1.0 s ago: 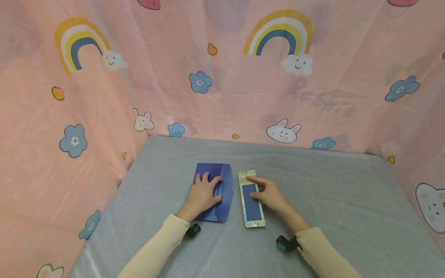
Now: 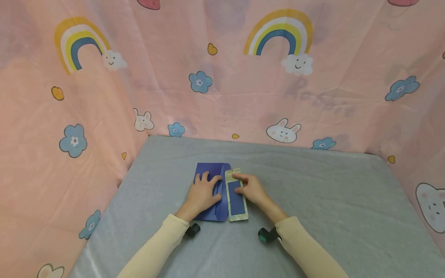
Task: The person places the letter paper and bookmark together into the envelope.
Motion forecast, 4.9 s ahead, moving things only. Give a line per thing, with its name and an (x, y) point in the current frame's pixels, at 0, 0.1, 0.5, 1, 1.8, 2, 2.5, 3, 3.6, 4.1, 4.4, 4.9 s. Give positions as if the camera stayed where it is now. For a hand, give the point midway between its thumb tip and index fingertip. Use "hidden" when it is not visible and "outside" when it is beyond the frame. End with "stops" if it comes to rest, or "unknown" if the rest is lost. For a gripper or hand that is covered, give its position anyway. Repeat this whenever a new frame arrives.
patterned letter paper with blue bookmark: (236, 195) (236, 195) (234, 193) (226, 194) (223, 193) stops
right hand: (239, 182) (239, 181) (237, 180) (232, 181) (228, 179) (227, 180) (233, 180) (237, 182) (235, 184) (236, 182) (235, 183) (232, 184)

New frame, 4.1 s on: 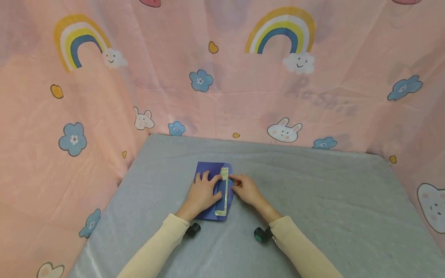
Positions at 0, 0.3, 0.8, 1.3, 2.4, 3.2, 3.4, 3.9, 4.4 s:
right hand: (237, 181) (236, 182) (233, 183) (231, 183) stops

